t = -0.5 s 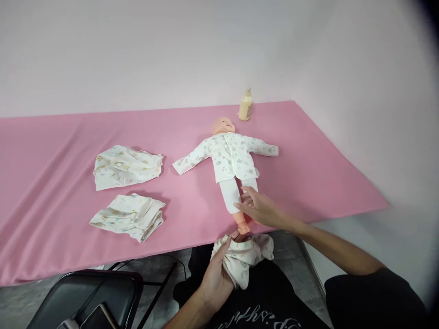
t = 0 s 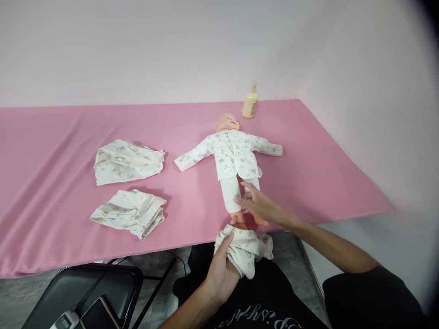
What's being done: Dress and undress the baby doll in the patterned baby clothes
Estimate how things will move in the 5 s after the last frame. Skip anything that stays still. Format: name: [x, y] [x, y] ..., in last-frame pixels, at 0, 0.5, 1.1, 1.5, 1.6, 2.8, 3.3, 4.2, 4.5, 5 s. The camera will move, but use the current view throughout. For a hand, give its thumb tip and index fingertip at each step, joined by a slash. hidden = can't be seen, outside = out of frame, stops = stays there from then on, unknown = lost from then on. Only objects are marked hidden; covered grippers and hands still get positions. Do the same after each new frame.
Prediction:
white patterned baby pants: [243, 249] [245, 241] [241, 239] [241, 236] [241, 235] [228, 232] [227, 236] [230, 235] [234, 232] [234, 228]
left hand: [233, 230]/[234, 219] [232, 219]/[232, 206] [229, 221]/[230, 207] [230, 220]/[233, 205] [229, 218]/[230, 204] [238, 223]/[240, 216] [241, 230]/[236, 215] [244, 233]/[234, 219] [236, 227]/[237, 217] [225, 226]/[229, 223]
right hand: [236, 199]/[239, 183] [239, 215]/[238, 198] [248, 240]/[243, 234] [247, 227]/[247, 223] [245, 226]/[245, 222] [246, 235]/[232, 229] [241, 231]/[228, 227] [235, 230]/[233, 228] [242, 224]/[236, 216] [243, 221]/[238, 216]

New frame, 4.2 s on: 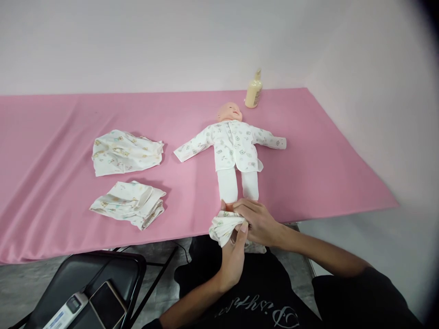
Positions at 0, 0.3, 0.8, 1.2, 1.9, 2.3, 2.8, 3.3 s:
white patterned baby pants: [230, 228] [233, 225] [234, 221] [235, 221] [233, 219] [233, 219] [235, 227] [263, 234]
left hand: [244, 226]/[234, 212] [236, 221]/[237, 210] [224, 219]/[228, 217] [224, 230]/[228, 220] [216, 206]/[213, 199] [214, 210]/[212, 205] [262, 219]/[256, 221] [250, 200]/[243, 203]
right hand: [234, 224]/[233, 221] [242, 217]/[236, 209] [243, 214]/[238, 209] [242, 207]/[237, 202] [241, 206]/[236, 196] [269, 231]/[269, 229] [246, 248]/[245, 251] [280, 276]/[284, 283]

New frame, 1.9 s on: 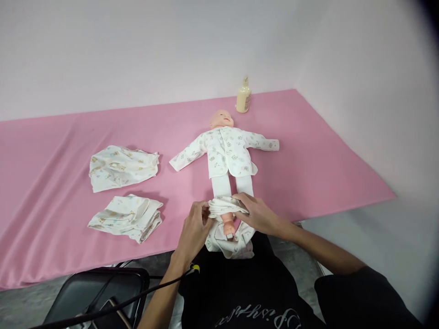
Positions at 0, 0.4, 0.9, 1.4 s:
white patterned baby pants: [230, 225] [230, 226] [232, 233] [259, 238]
left hand: [212, 213]/[209, 207] [210, 217]/[209, 213] [257, 223]/[252, 225] [244, 205]/[238, 209]
right hand: [236, 211]/[231, 202] [267, 234]/[267, 232] [246, 254]/[245, 257] [279, 281]/[283, 287]

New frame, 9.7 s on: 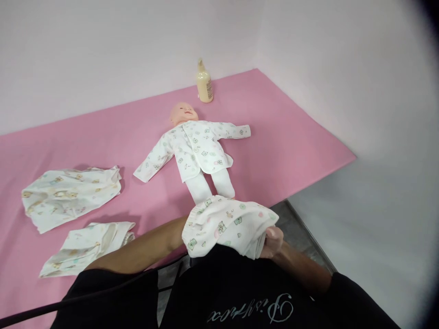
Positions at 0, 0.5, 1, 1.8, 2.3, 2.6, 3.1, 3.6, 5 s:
white patterned baby pants: [228, 227] [232, 227] [236, 227] [234, 234] [230, 243] [232, 244] [235, 243] [241, 227] [241, 210]
right hand: [262, 230]/[228, 220] [228, 238]/[218, 216] [249, 220]/[236, 208] [236, 234]/[238, 244] [235, 259]/[228, 274] [245, 241]/[238, 259] [248, 260]/[246, 278] [262, 212]/[255, 204] [248, 188]/[238, 188]

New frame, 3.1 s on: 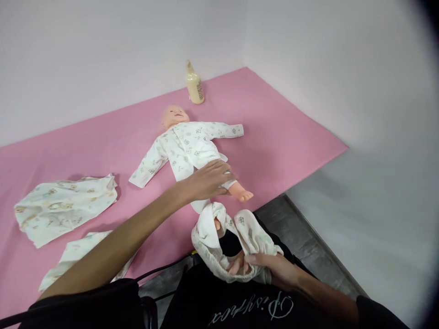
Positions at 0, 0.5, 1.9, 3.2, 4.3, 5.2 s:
white patterned baby pants: [235, 240] [240, 225] [238, 208] [240, 205] [234, 206] [237, 200]
left hand: [228, 190]/[235, 182] [224, 196]/[234, 188] [238, 211]/[241, 197] [241, 209]/[240, 186] [229, 199]/[234, 188] [238, 199]/[235, 182]
right hand: [248, 256]/[246, 274] [258, 208]/[252, 201] [243, 186]/[234, 186] [246, 188]/[232, 187] [236, 218]/[232, 196] [244, 209]/[239, 204]

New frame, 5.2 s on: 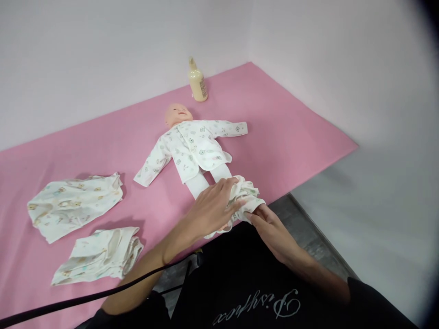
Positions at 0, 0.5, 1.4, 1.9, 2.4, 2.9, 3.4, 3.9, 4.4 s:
white patterned baby pants: [241, 200] [246, 201] [244, 199] [244, 197] [242, 195] [241, 193] [239, 195] [230, 198] [224, 205]
left hand: [243, 199]/[240, 182] [250, 220]/[245, 185] [233, 213]/[238, 189] [238, 204]/[240, 193] [228, 211]/[240, 194] [233, 205]/[234, 187] [228, 209]/[236, 187] [222, 200]/[226, 181] [201, 211]/[200, 198]
right hand: [248, 210]/[244, 204] [254, 233]/[242, 219] [252, 222]/[243, 197] [249, 208]/[241, 203] [252, 211]/[243, 207] [253, 225]/[240, 202] [244, 215]/[238, 205] [261, 203]/[251, 196] [240, 187]/[235, 182]

